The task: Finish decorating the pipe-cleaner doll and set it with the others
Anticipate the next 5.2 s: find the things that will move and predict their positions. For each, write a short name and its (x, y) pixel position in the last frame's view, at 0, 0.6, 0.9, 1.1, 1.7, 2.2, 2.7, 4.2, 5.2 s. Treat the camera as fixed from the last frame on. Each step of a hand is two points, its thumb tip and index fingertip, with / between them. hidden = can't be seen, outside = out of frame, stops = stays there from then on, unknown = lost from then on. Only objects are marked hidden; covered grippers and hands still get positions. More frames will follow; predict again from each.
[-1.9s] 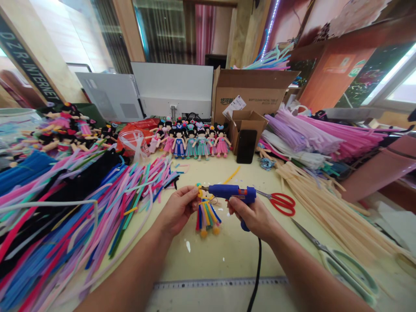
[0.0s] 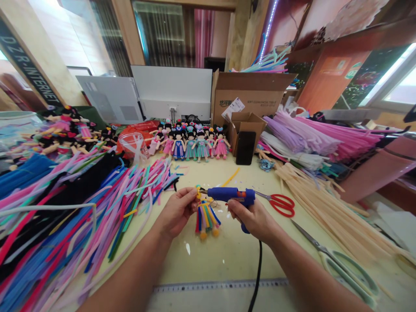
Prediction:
blue hot glue gun: (232, 196) (251, 201) stops
red-handled scissors: (275, 202) (275, 202) (268, 197) (265, 197) (248, 224) (223, 217) (224, 231) (224, 246) (229, 243)
right hand: (226, 202)/(233, 217) (249, 205)/(243, 200) (271, 198)/(268, 196) (270, 200)/(269, 198) (228, 204)/(230, 205) (205, 201)/(211, 207) (211, 198)/(212, 218) (204, 206)/(212, 227) (207, 209)/(212, 230)

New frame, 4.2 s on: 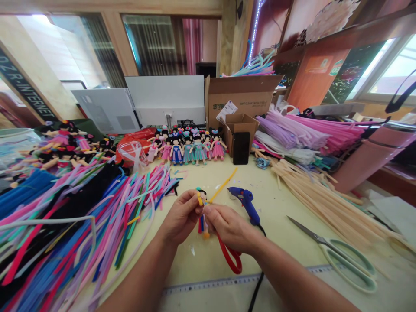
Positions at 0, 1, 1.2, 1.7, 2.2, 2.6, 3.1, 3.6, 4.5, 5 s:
red-handled scissors: (223, 240) (228, 237) (229, 236) (226, 220) (226, 218) (227, 218) stops
left hand: (203, 196)/(201, 200) (200, 195)/(200, 198) (198, 193)/(196, 194) (208, 198)/(203, 198) (210, 197)/(208, 199) (211, 199)/(207, 201) (213, 201)/(210, 203) (213, 204)/(210, 206) (212, 207)/(209, 210) (211, 204)/(207, 202)
right hand: (204, 206)/(213, 226) (207, 209)/(213, 229) (205, 213)/(213, 228) (210, 203)/(212, 204) (213, 202)/(216, 207) (213, 204)/(218, 210) (215, 206)/(223, 213) (215, 208)/(222, 214) (212, 209)/(208, 209) (213, 206)/(208, 203)

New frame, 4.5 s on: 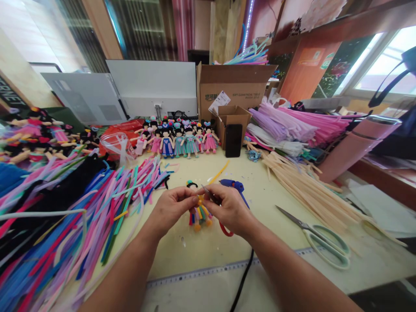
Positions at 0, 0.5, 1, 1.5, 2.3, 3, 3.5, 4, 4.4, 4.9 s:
left hand: (202, 199)/(199, 202) (201, 196)/(197, 195) (201, 194)/(197, 199) (203, 198)/(199, 196) (203, 197)/(200, 199) (201, 193)/(198, 195) (201, 193)/(198, 197) (200, 195)/(195, 191) (201, 194)/(192, 181) (201, 195)/(192, 181)
right hand: (202, 201)/(198, 201) (204, 199)/(199, 196) (202, 197)/(198, 197) (201, 198)/(196, 195) (202, 199)/(199, 198) (202, 195)/(207, 197) (202, 197)/(205, 201) (202, 198)/(207, 205) (202, 199)/(205, 205) (201, 198)/(200, 204)

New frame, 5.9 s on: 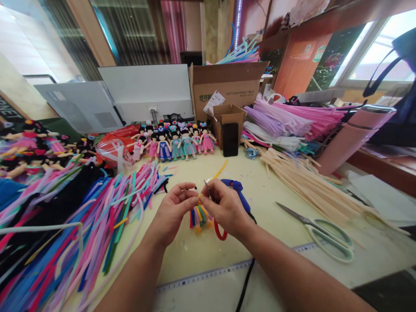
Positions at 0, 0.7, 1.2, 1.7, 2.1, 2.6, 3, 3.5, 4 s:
red-handled scissors: (216, 210) (222, 210) (225, 204) (222, 215) (222, 213) (222, 213) (220, 213) stops
left hand: (200, 198)/(194, 187) (202, 203)/(196, 188) (203, 209)/(207, 191) (197, 196)/(194, 185) (199, 200)/(196, 188) (201, 203)/(197, 190) (196, 197)/(189, 183) (199, 198)/(192, 186) (198, 197)/(193, 186)
right hand: (200, 199)/(204, 198) (205, 191)/(207, 193) (209, 187)/(214, 192) (199, 200)/(203, 206) (201, 203)/(204, 207) (198, 203)/(202, 207) (194, 206)/(195, 196) (199, 202)/(194, 202) (198, 204)/(195, 202)

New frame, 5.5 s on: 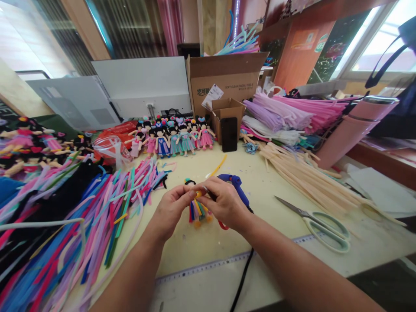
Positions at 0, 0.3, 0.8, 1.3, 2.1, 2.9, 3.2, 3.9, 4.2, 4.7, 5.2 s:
red-handled scissors: (216, 205) (218, 203) (215, 204) (215, 207) (220, 212) (221, 211) (221, 210) (222, 212) stops
left hand: (200, 192)/(199, 197) (192, 187)/(195, 195) (197, 193)/(195, 198) (196, 194)/(199, 196) (195, 188)/(192, 187) (196, 193)/(191, 185) (197, 191)/(195, 187) (198, 194)/(198, 190) (198, 191)/(196, 188) (197, 193)/(198, 183) (200, 199)/(202, 191)
right hand: (198, 197)/(193, 194) (199, 194)/(195, 190) (196, 197)/(190, 191) (196, 198)/(188, 195) (194, 193)/(192, 193) (194, 195)/(196, 195) (197, 192)/(202, 196) (195, 187)/(201, 198) (195, 191)/(202, 196) (196, 191)/(202, 198) (197, 196)/(203, 199)

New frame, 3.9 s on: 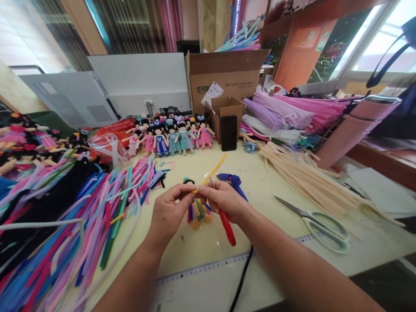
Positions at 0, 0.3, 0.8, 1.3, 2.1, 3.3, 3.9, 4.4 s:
left hand: (197, 194)/(197, 190) (197, 191)/(195, 188) (196, 193)/(197, 182) (198, 199)/(201, 191) (200, 197)/(201, 190) (197, 193)/(196, 195) (198, 195)/(197, 199) (198, 194)/(194, 199)
right hand: (194, 187)/(200, 198) (194, 191)/(201, 196) (195, 191)/(201, 197) (196, 196)/(202, 199) (198, 196)/(204, 198) (197, 194)/(198, 194) (201, 197)/(200, 201) (197, 196)/(197, 199)

